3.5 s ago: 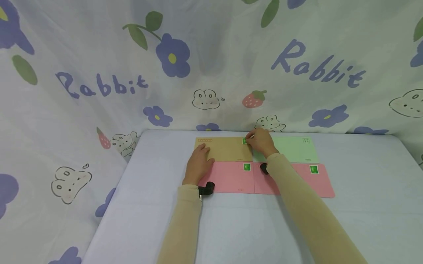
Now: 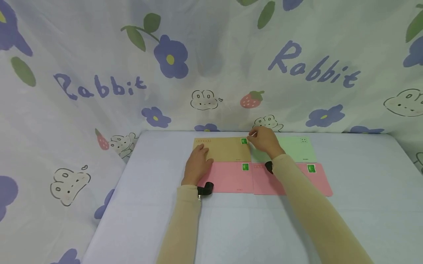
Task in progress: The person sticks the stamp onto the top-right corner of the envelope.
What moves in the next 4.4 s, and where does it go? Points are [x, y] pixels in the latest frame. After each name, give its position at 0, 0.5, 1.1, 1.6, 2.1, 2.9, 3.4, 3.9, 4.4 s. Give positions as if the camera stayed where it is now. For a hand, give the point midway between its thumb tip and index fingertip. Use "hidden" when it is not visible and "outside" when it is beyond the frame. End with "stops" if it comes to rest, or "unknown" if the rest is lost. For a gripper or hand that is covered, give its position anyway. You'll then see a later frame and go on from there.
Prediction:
right hand: [242, 137] [247, 137] [260, 138] [270, 144] [277, 151] [292, 165] [302, 175] [303, 182] [303, 184]

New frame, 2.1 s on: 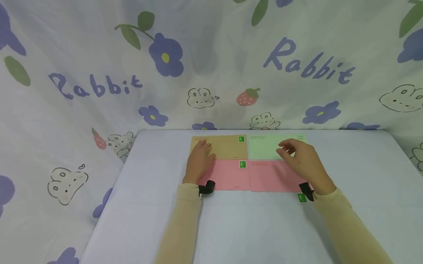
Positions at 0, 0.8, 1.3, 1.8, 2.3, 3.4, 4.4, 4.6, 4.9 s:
left hand: [205, 149] [212, 149] [220, 150] [232, 150] [244, 150] [251, 149] [252, 152] stops
right hand: [273, 148] [287, 162] [297, 171] [299, 179] [299, 181] [295, 194] [296, 197] stops

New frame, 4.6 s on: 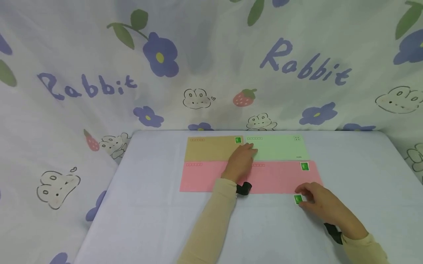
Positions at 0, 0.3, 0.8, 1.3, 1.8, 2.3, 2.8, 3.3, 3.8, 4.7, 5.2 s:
green postage stamp: [298, 199] [299, 199] [299, 198] [299, 199] [298, 201] [298, 201] [299, 196] [301, 192] [302, 192] [306, 174] [306, 167]
right hand: [292, 199] [292, 200] [293, 200] [293, 201] [295, 201] [294, 202] [297, 198] [298, 192] [299, 190] [305, 173] [305, 166]

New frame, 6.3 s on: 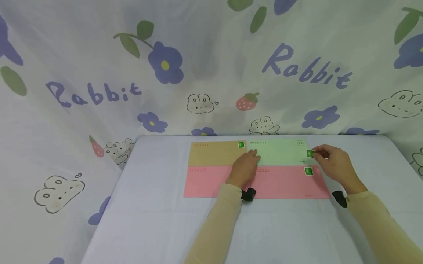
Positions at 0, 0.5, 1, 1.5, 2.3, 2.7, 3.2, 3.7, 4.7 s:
green postage stamp: [311, 154] [307, 149] [304, 146] [302, 144] stops
right hand: [309, 153] [305, 148] [301, 144] [299, 141] stops

